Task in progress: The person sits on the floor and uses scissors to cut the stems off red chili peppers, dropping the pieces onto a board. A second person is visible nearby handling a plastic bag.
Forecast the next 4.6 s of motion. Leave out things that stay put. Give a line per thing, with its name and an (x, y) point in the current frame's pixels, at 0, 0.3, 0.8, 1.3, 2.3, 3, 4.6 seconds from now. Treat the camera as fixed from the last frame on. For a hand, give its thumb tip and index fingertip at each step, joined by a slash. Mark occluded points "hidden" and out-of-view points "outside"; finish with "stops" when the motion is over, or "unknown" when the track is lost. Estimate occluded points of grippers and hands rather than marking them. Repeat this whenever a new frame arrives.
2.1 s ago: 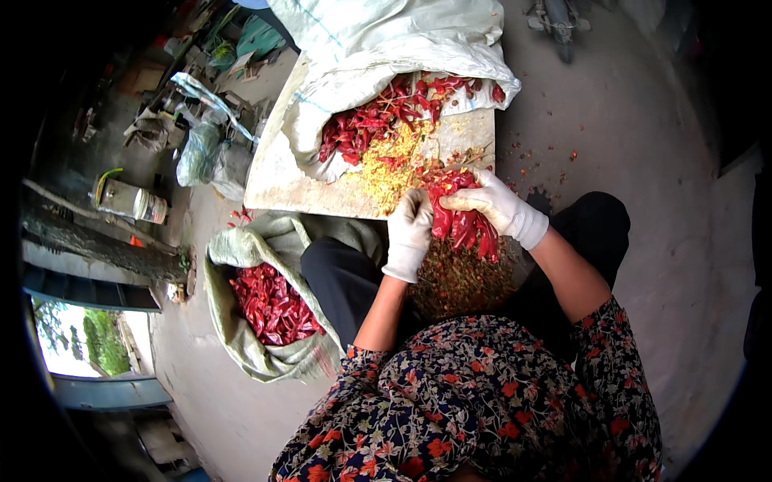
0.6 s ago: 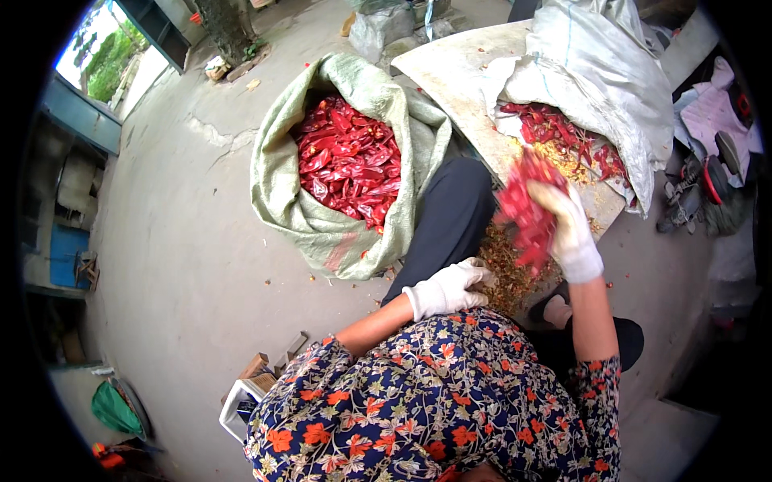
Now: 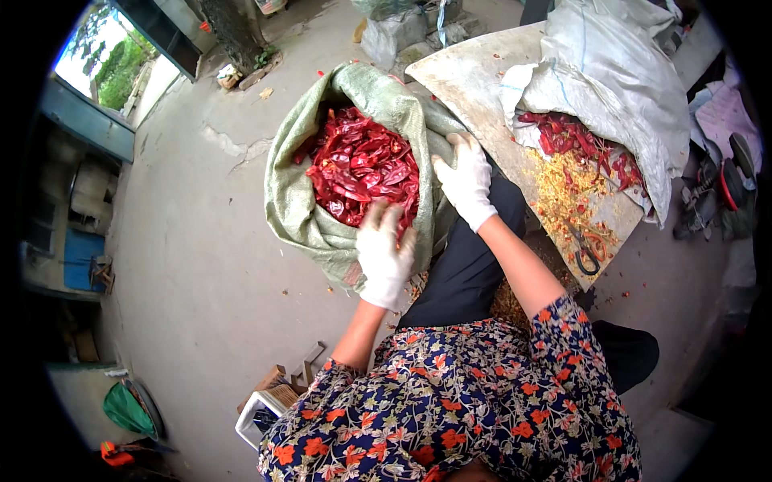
green woven sack of chilies: (359, 175) (360, 171) (363, 167) (370, 159) stops
white woven sack of chilies: (603, 94) (603, 94) (603, 94) (603, 94) (603, 94) (603, 94) (619, 96)
left hand: (413, 230)/(397, 207) (388, 182)/(367, 153) (390, 174)/(371, 149) (505, 144)/(497, 134) (607, 206)/(602, 203) (597, 219)/(594, 209) (596, 185)/(591, 173)
right hand: (434, 159)/(454, 132) (428, 178)/(435, 166) (549, 215)/(547, 198) (649, 246)/(648, 236) (618, 209)/(620, 199) (612, 218)/(611, 217) (631, 156)/(629, 150)

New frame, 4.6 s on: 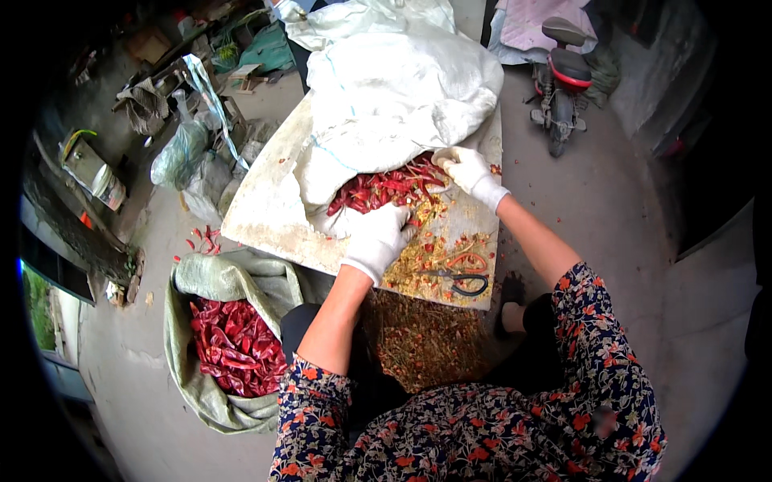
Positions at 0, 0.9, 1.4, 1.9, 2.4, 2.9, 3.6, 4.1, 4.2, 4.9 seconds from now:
white woven sack of chilies: (398, 111) (401, 121) (399, 129) stops
bunch of long red chilies: hidden hidden (405, 214) (418, 227) (435, 253) (449, 269) (351, 222) (426, 242) (417, 232) (405, 235)
left hand: (414, 230)/(403, 222) (385, 216)/(376, 206) (419, 219)/(414, 207) (427, 226)/(424, 231) (444, 258)/(435, 245) (448, 279)/(453, 270) (358, 202)/(361, 201) (429, 244)/(431, 212) (429, 238)/(424, 213) (420, 231)/(413, 223)
right hand: (439, 162)/(434, 156) (430, 189)/(438, 183) (442, 228)/(438, 222) (433, 251)/(437, 233) (446, 243)/(448, 234) (465, 244)/(462, 243) (413, 224)/(414, 206) (437, 224)/(441, 198) (441, 220)/(445, 195) (438, 272)/(432, 265)

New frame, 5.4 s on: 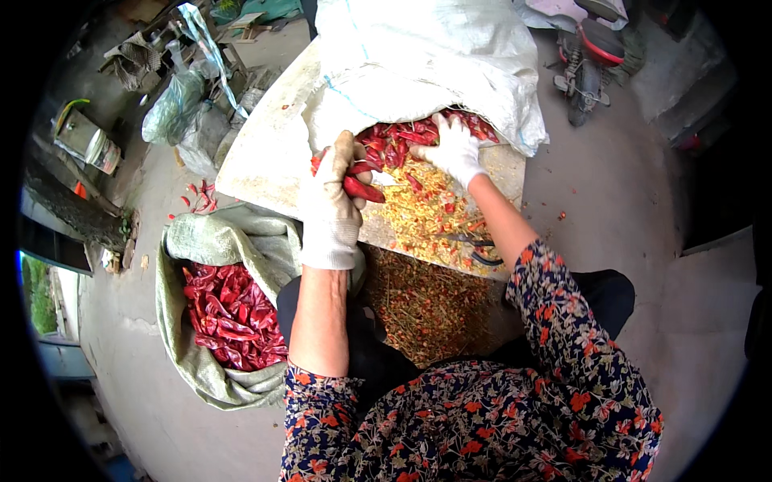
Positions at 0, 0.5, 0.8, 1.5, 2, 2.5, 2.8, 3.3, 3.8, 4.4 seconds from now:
scissors with black and orange handles: (476, 245) (476, 245) (476, 245) (476, 245) (476, 245) (476, 245) (476, 245) (476, 245) (478, 251) (515, 245)
bunch of long red chilies: (350, 181) (353, 180) (373, 183) (450, 205) (438, 212) (453, 207) (448, 204) (426, 195) (436, 209) (442, 203)
left hand: (341, 136)/(354, 148) (345, 136)/(357, 146) (370, 141)/(379, 153) (447, 204)/(462, 162) (461, 206)/(434, 190) (481, 227)/(470, 201) (474, 212)/(466, 185) (447, 194)/(429, 171) (451, 193)/(445, 172) (453, 191)/(447, 171)
right hand: (414, 150)/(441, 112) (399, 153)/(398, 116) (429, 186)/(430, 158) (457, 203)/(463, 187) (455, 179)/(466, 164) (503, 172)/(498, 164) (485, 199)/(478, 182) (500, 234)/(506, 209) (490, 253)/(481, 223) (498, 244)/(511, 211)

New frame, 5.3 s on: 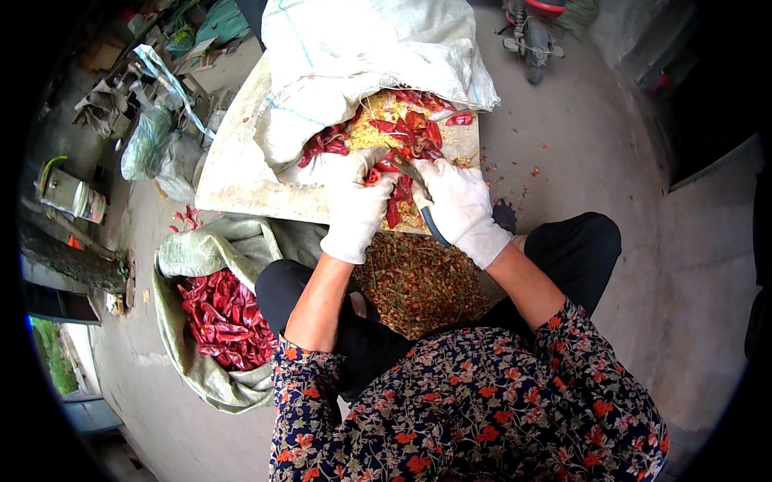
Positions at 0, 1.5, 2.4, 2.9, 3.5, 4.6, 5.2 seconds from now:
scissors with black and orange handles: (421, 193) (450, 202) (450, 202) (450, 202) (453, 191) (459, 185) (435, 208)
bunch of long red chilies: (384, 178) (353, 179) (407, 197) (426, 204) (401, 178) (391, 189) (396, 181)
left hand: (386, 176)/(380, 153) (357, 146)/(366, 145) (427, 189)/(420, 165) (447, 208)/(448, 176) (417, 176)/(402, 144) (402, 182)/(396, 155) (403, 161)/(395, 148)
right hand: (419, 191)/(421, 166) (461, 134)/(462, 120) (429, 171)/(429, 152) (449, 163)/(441, 165) (454, 204)/(463, 179) (472, 197)/(460, 162) (429, 202)/(401, 196)

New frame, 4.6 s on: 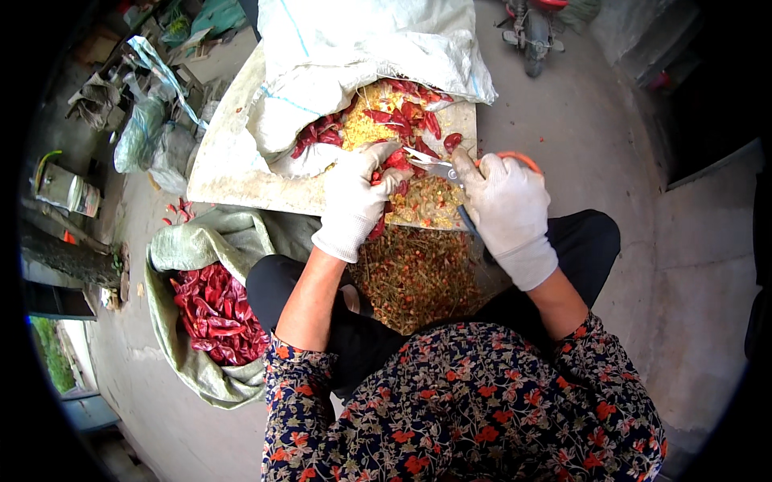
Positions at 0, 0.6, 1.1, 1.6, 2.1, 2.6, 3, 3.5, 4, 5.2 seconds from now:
scissors with black and orange handles: (456, 177) (426, 204) (474, 201) (441, 198) stops
bunch of long red chilies: (386, 181) (391, 172) (370, 167) (337, 177) (362, 177) (382, 177) (367, 169) (401, 171) (393, 189) (351, 177)
left hand: (397, 174)/(392, 146) (398, 152)/(391, 138) (377, 152)/(371, 126) (341, 133)/(352, 124) (375, 145)/(377, 145) (404, 159)/(386, 149) (386, 149)/(372, 144) (410, 177)/(402, 139) (411, 171)/(411, 154) (368, 155)/(366, 144)
right hand: (470, 190)/(458, 154) (425, 195)/(396, 188) (467, 187)/(477, 180) (462, 142)/(465, 124) (453, 149)/(458, 133) (457, 143)/(459, 129) (453, 139)/(458, 115) (430, 156)/(425, 112) (425, 168)/(427, 145) (427, 165)/(441, 140)

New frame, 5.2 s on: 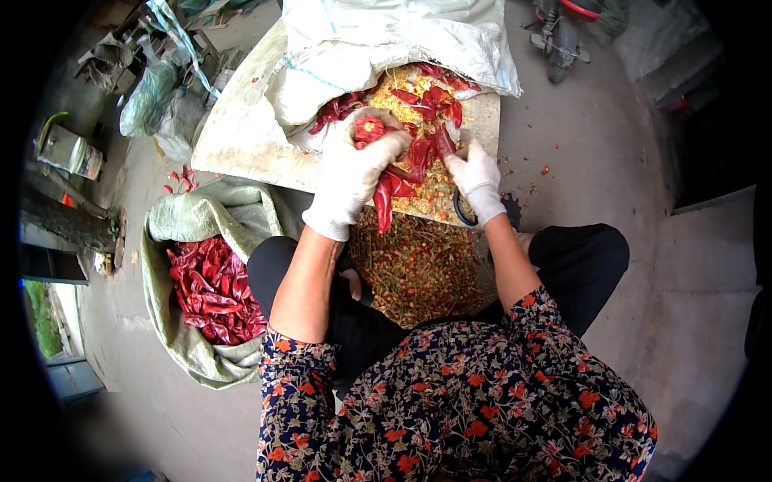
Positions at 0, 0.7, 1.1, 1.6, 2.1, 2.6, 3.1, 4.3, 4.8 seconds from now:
white woven sack of chilies: (392, 45) (392, 45) (392, 45) (392, 45) (392, 45) (392, 45) (358, 22) stops
bunch of long red chilies: (379, 159) (426, 180) (439, 193) (359, 150) (341, 149) (344, 144) (326, 146) (360, 154) (403, 172)
left hand: (401, 138)/(399, 127) (445, 166)/(434, 138) (459, 186)/(454, 161) (370, 109)/(369, 96) (341, 99)/(355, 93) (338, 93)/(350, 91) (316, 92)/(332, 84) (380, 117)/(368, 97) (434, 151)/(427, 118)
right hand: (450, 157)/(466, 133) (452, 162)/(465, 137) (485, 150)/(473, 154) (470, 146)/(475, 148) (438, 115)/(453, 113) (411, 96)/(426, 86) outside (462, 115)/(466, 113) (471, 145)/(458, 140)

